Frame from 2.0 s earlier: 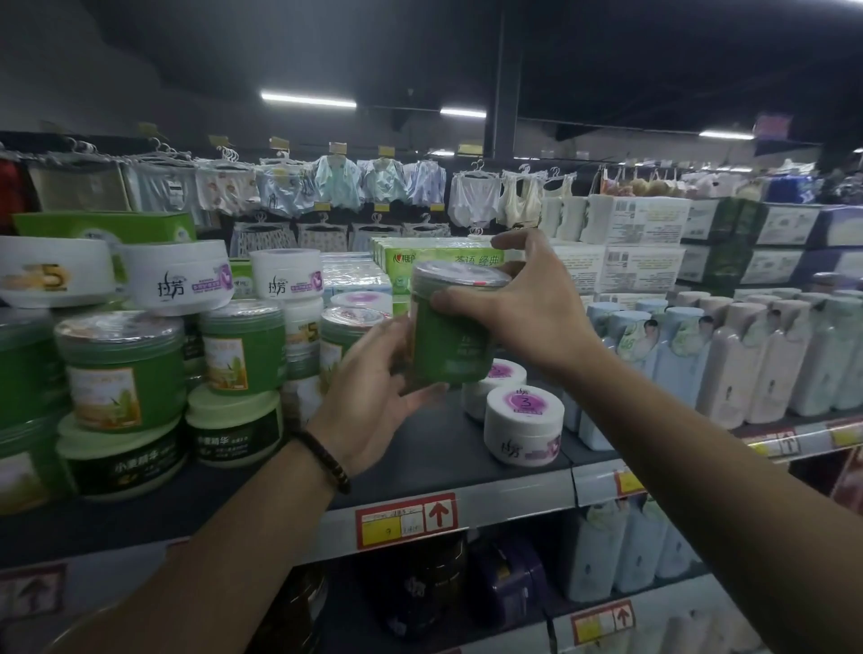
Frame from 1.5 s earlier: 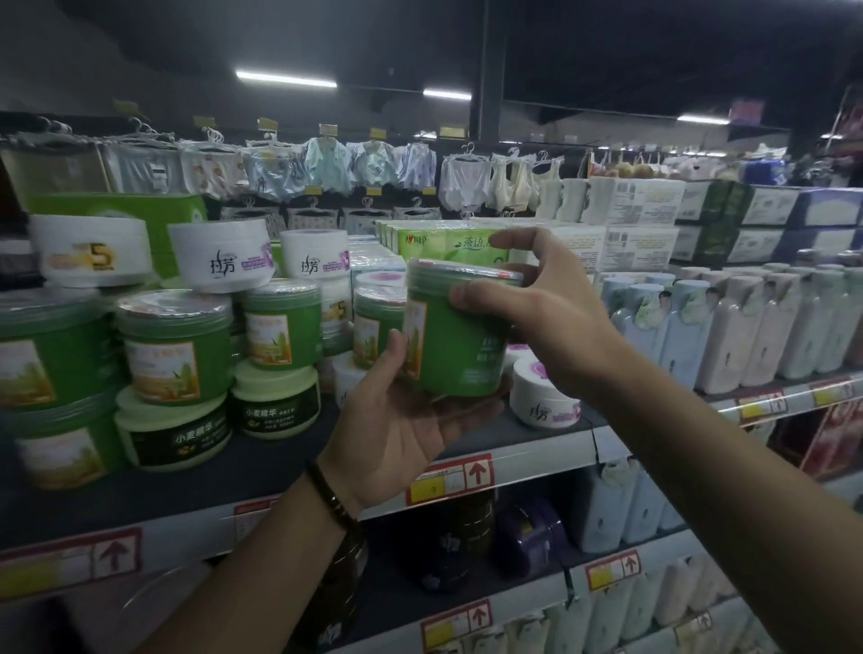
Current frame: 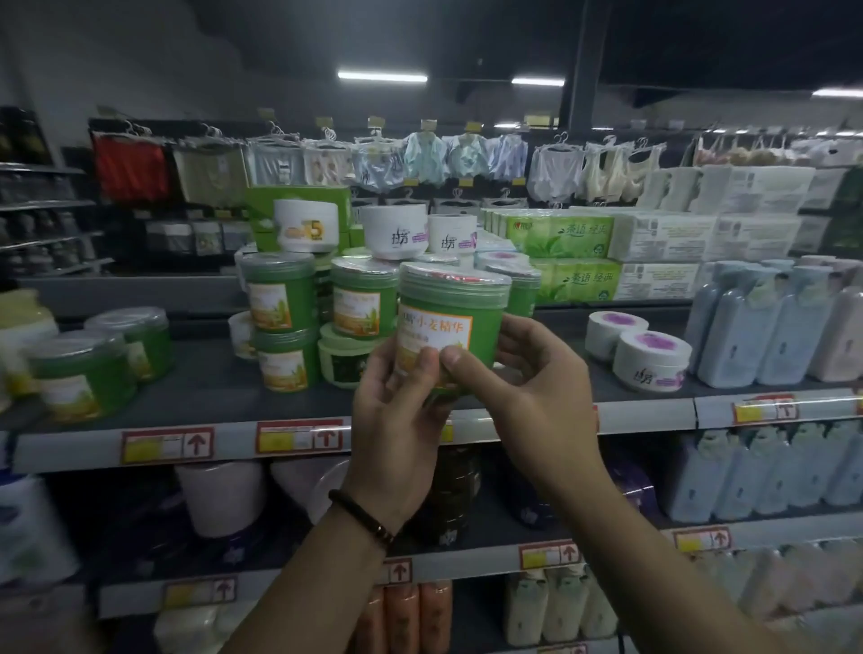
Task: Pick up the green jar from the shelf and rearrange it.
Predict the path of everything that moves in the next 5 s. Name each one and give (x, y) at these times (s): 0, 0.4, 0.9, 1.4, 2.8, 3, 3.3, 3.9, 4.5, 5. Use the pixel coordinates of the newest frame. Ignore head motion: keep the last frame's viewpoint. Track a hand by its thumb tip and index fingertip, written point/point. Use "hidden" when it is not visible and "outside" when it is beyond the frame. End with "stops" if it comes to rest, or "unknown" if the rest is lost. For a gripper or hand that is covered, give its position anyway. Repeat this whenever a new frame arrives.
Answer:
green jar with silver lid: (450, 324) (326, 332) (205, 339) (171, 336) (176, 362) (175, 365) (169, 364) (152, 362) (148, 353) (146, 349)
left hand: (431, 344)/(428, 330) (291, 367)/(304, 331) (143, 375)/(184, 334) (132, 365)/(133, 326) (157, 389)/(144, 352) (158, 393)/(143, 355) (152, 396)/(138, 350) (130, 416)/(110, 355) (143, 401)/(126, 343) (143, 397)/(132, 334)
right hand: (451, 358)/(479, 323) (312, 365)/(337, 332) (180, 362)/(212, 330) (174, 360)/(191, 323) (174, 382)/(183, 348) (174, 384)/(181, 350) (173, 384)/(177, 354) (180, 398)/(178, 367) (150, 393)/(158, 370) (143, 389)/(164, 355)

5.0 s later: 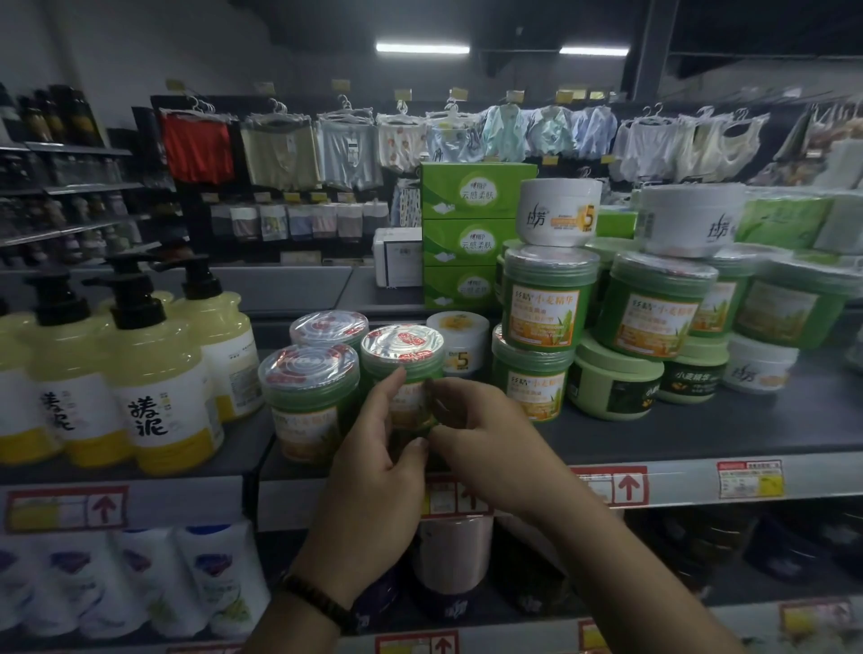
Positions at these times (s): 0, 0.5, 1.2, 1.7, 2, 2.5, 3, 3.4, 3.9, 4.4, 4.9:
white jar with orange 5 label: (458, 341) (458, 341) (458, 341) (458, 337) (470, 332) (470, 335) (467, 329) (449, 298) (459, 272) (517, 302) (651, 376)
left hand: (414, 438)/(409, 358) (438, 386)/(448, 354) (471, 298)/(474, 294) (477, 330)/(472, 299) (475, 359)/(476, 311) (471, 361)/(482, 310) (469, 348)/(476, 301) (456, 315)/(468, 270) (461, 285)/(487, 240) (505, 310)/(542, 257) (648, 382)/(661, 312)
right hand: (433, 431)/(415, 379) (458, 401)/(449, 366) (452, 387)/(465, 339) (448, 400)/(446, 363) (447, 397)/(449, 356) (446, 392)/(450, 358) (450, 386)/(452, 359) (466, 389)/(464, 362) (494, 408)/(493, 377) (539, 398)/(545, 369) (613, 432)/(622, 360)

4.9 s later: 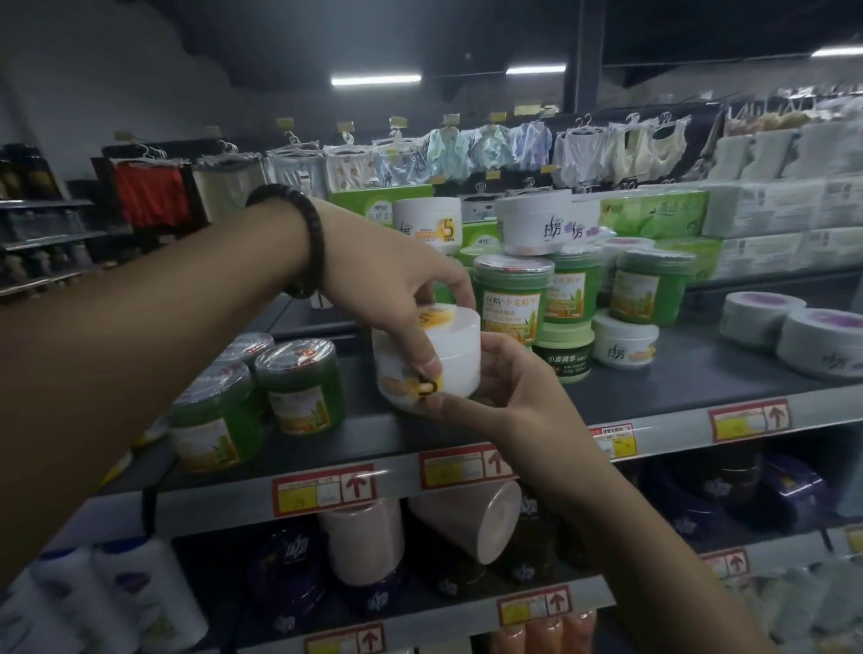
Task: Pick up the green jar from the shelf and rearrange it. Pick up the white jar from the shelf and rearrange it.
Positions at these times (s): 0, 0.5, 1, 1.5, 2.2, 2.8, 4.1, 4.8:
white jar with orange 5 label: (429, 356) (531, 377) (585, 356) (675, 353) (742, 347) (714, 347) (694, 359) (695, 360)
left hand: (445, 362)/(476, 304) (561, 387)/(576, 324) (629, 355)/(616, 294) (668, 396)/(627, 319) (743, 388)/(700, 329) (731, 381)/(687, 329) (685, 380)/(664, 344) (643, 352)/(653, 334)
right hand: (432, 409)/(452, 348) (518, 425)/(533, 355) (579, 395)/(583, 346) (679, 390)/(671, 344) (761, 385)/(752, 337) (724, 380)/(724, 325) (734, 372)/(713, 329) (753, 334)/(724, 300)

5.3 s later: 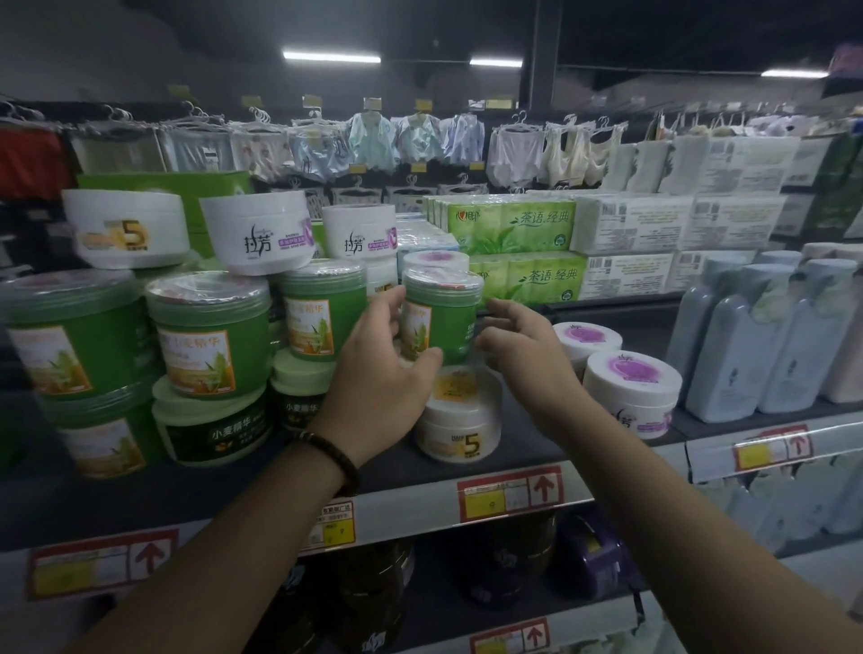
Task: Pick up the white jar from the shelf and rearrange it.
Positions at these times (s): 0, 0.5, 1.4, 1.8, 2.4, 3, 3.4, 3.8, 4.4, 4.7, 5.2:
green jar with silver lid: (440, 314) (440, 313) (435, 297) (426, 291) (360, 309) (141, 347) outside outside outside outside outside
left hand: (437, 349)/(412, 288) (464, 346)/(419, 286) (452, 350)/(432, 276) (425, 337)/(412, 274) (329, 348)/(284, 252) (83, 417)/(12, 287) outside outside outside outside outside
right hand: (477, 346)/(477, 303) (472, 345)/(464, 313) (484, 308)/(459, 290) (461, 313)/(471, 278) (407, 336)/(421, 299) (188, 392)/(225, 326) outside/(3, 374) outside outside outside outside

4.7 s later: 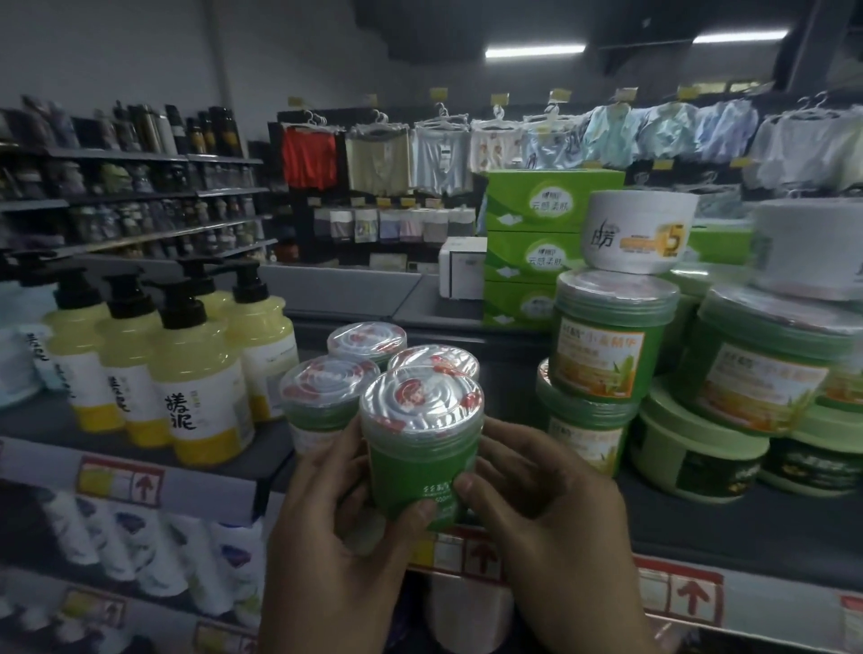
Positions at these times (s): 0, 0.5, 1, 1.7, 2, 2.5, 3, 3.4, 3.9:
green jar with silver lid: (422, 446) (407, 454) (414, 445) (424, 432) (426, 429) (427, 429) (426, 432) (425, 431) (429, 442)
left hand: (439, 518)/(385, 418) (412, 537)/(364, 422) (424, 518)/(371, 414) (448, 525)/(395, 416) (460, 517)/(394, 420) (468, 532)/(395, 414) (450, 530)/(389, 414) (415, 509)/(396, 440) (495, 449)/(477, 424)
right hand: (461, 495)/(472, 435) (443, 507)/(444, 458) (453, 490)/(452, 444) (464, 464)/(465, 429) (465, 460)/(468, 426) (465, 461)/(469, 433) (463, 458)/(466, 430) (454, 449)/(463, 418) (535, 417)/(536, 395)

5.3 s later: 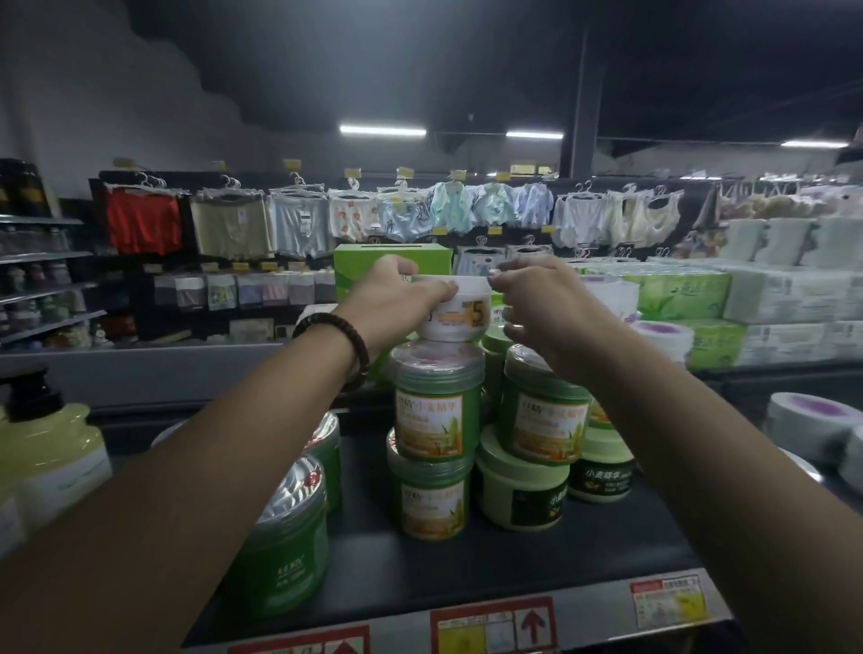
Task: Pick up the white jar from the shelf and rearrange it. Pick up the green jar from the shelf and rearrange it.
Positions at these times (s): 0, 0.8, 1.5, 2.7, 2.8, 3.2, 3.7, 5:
white jar with orange 5 label: (454, 307) (451, 306) (467, 271) (629, 290) (655, 298) (755, 346) (824, 384) (772, 425)
left hand: (456, 277)/(420, 265) (472, 284)/(445, 299) (480, 252)/(456, 260) (667, 266)/(595, 260) (689, 271)/(628, 266) (751, 344)/(712, 307) (853, 414)/(777, 341) (749, 452)/(726, 386)
right hand: (491, 282)/(484, 287) (504, 291)/(486, 302) (528, 262)/(503, 261) (688, 290)/(688, 255) (719, 300)/(716, 266) (859, 359)/(846, 315) outside (839, 449)/(829, 415)

